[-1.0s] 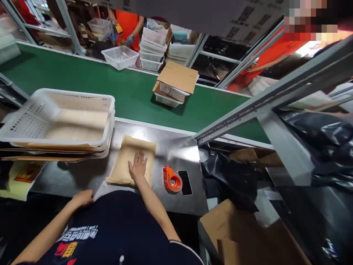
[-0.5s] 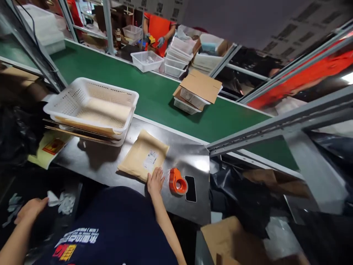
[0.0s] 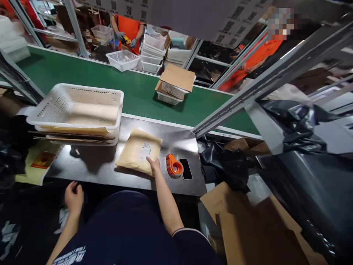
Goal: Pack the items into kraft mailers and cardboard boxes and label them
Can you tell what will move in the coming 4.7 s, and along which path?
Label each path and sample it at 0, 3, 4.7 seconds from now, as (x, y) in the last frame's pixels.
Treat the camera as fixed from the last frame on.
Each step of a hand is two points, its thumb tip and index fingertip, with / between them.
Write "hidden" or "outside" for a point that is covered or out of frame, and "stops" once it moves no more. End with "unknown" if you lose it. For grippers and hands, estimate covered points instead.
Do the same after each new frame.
white perforated plastic basket: (78, 109) (75, 114) outside
left hand: (80, 185)/(76, 182) (60, 110)/(49, 110) outside

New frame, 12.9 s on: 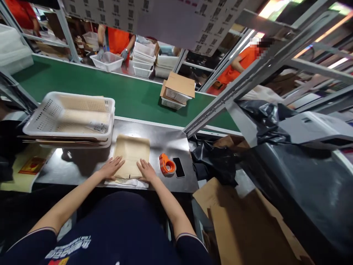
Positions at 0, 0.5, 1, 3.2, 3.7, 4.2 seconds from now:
kraft padded mailer: (131, 160) (132, 160) (133, 159) (122, 145) (122, 145) (132, 157)
left hand: (114, 176)/(124, 161) (113, 173)/(124, 163) (120, 163)/(126, 159) unknown
right hand: (140, 178)/(137, 162) (138, 181)/(138, 164) (140, 167)/(136, 163) unknown

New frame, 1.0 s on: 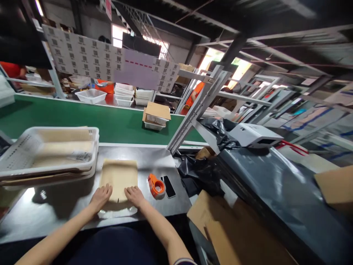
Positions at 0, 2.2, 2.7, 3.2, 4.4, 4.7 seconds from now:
kraft padded mailer: (119, 185) (106, 172) (106, 172) (117, 183) (123, 181) (122, 182)

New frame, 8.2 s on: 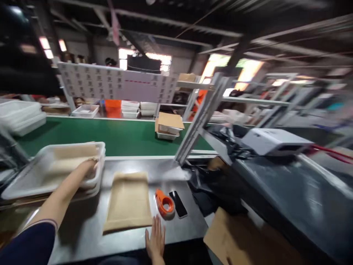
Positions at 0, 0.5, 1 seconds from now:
right hand: (147, 229)/(150, 215) (144, 217)/(150, 199) (130, 211)/(129, 213)

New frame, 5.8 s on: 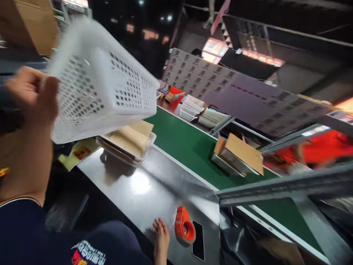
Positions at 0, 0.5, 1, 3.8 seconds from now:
right hand: (159, 221)/(159, 219) (133, 190)/(136, 189) (118, 191)/(121, 191) (158, 244)/(157, 244)

